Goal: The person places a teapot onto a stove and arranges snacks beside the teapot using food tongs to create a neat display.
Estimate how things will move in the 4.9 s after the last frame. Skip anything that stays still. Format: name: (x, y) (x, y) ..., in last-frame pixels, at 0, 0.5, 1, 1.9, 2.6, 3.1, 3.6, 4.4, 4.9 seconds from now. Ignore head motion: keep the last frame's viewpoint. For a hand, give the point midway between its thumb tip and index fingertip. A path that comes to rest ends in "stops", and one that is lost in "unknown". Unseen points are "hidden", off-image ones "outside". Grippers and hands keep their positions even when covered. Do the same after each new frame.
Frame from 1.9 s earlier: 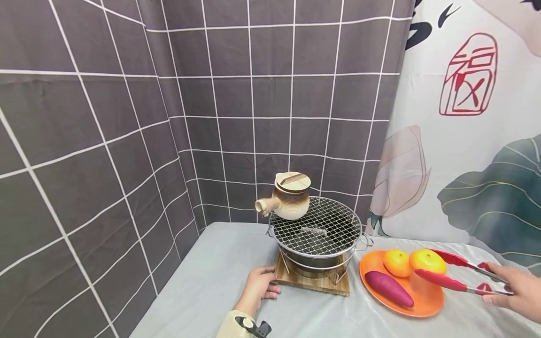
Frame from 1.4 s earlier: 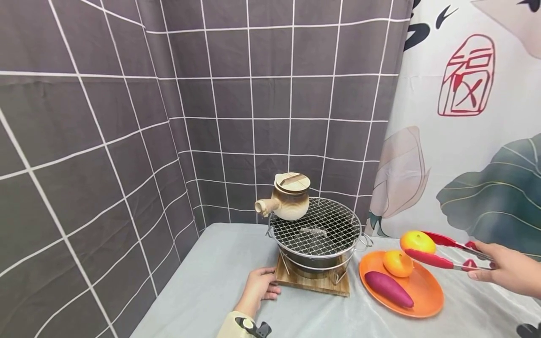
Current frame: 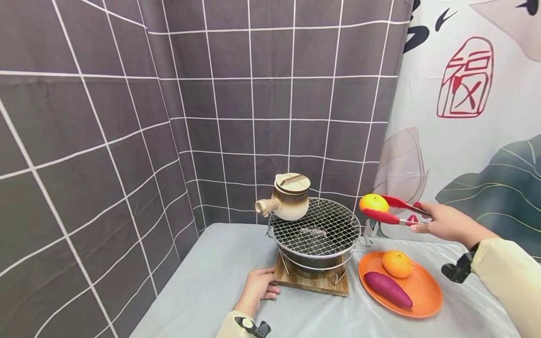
red-tipped metal tongs: (399, 211) (383, 204) (366, 200) (346, 203) (344, 205) (344, 206) (344, 206) (354, 201) (358, 199)
orange mandarin: (374, 206) (360, 197) (343, 194) (326, 199) stops
right hand: (421, 219) (403, 209) (383, 205) (365, 207) (361, 209) (361, 210) (361, 208) (369, 205) (376, 204)

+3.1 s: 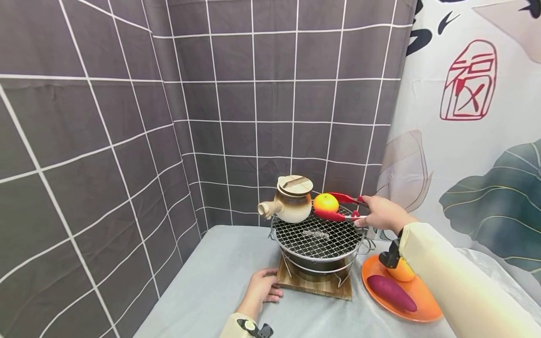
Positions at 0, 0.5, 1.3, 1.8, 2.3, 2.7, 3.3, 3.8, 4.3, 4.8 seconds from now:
red-tipped metal tongs: (347, 208) (346, 208) (357, 203) (361, 201) (368, 197) (384, 201) (406, 212) (422, 224) (428, 242) (428, 257)
right hand: (364, 212) (364, 211) (372, 208) (379, 207) (388, 203) (405, 209) (430, 220) (448, 234) (455, 250) (454, 267)

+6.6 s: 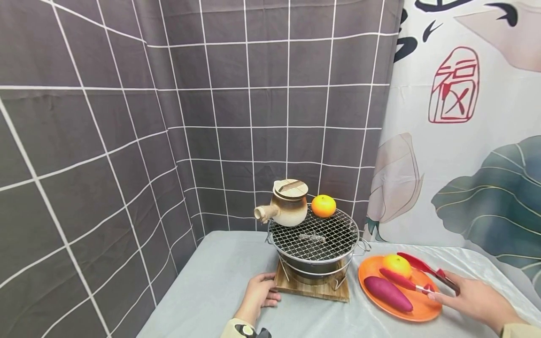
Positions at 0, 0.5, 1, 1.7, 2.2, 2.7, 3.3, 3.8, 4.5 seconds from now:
red-tipped metal tongs: (420, 277) (420, 279) (420, 278) (420, 269) (420, 254) (413, 242) (407, 228) (396, 225) (379, 229)
orange mandarin: (396, 268) (396, 268) (396, 266) (397, 259) (398, 244) (390, 232) (382, 219) (371, 217) (354, 221)
right hand: (446, 290) (445, 290) (443, 289) (444, 277) (446, 261) (440, 247) (432, 234) (420, 232) (400, 234)

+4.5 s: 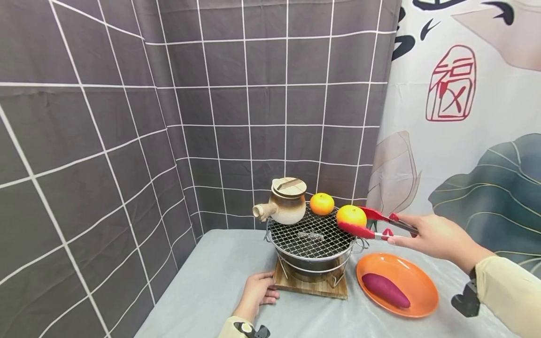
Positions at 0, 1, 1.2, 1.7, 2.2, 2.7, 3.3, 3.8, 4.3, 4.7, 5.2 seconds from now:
red-tipped metal tongs: (377, 226) (366, 230) (366, 230) (366, 231) (367, 231) (372, 231) (394, 233) (410, 245) (421, 270) (425, 287) (424, 299)
orange mandarin: (352, 219) (341, 223) stops
right hand: (397, 231) (386, 234) (386, 235) (386, 236) (386, 235) (391, 235) (417, 238) (437, 252) (448, 276) (450, 295) (451, 307)

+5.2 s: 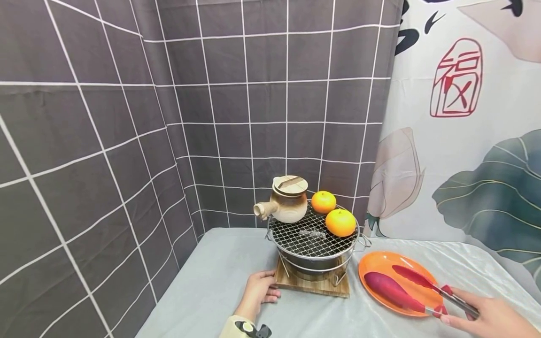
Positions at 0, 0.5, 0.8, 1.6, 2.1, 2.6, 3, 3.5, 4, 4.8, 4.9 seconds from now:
red-tipped metal tongs: (428, 298) (423, 301) (419, 302) (421, 294) (428, 279) (431, 255) (429, 236) (416, 226) (393, 223) (351, 224) (346, 226)
purple sweet potato: (388, 288) (388, 288) (389, 288) (391, 281) (397, 265) (398, 242) (396, 223) (383, 214) (361, 213) (319, 218) (315, 220)
right hand: (455, 306) (450, 310) (444, 311) (445, 304) (454, 286) (460, 261) (461, 241) (445, 232) (418, 228) (371, 227) (366, 229)

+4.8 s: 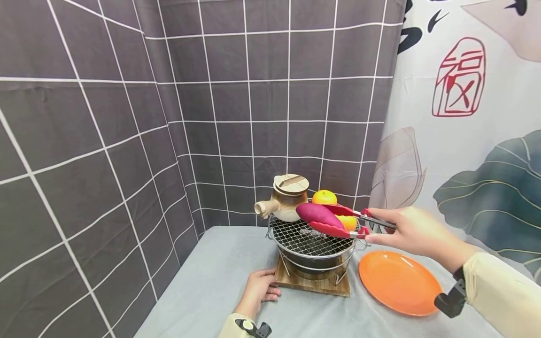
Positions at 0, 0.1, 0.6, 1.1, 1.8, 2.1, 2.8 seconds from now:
red-tipped metal tongs: (352, 223) (347, 225) (334, 234) (333, 236) (334, 232) (336, 229) (364, 209)
purple sweet potato: (320, 217) (316, 219) (306, 231) stops
right hand: (372, 227) (367, 228) (352, 235) (350, 237) (353, 233) (356, 231) (386, 215)

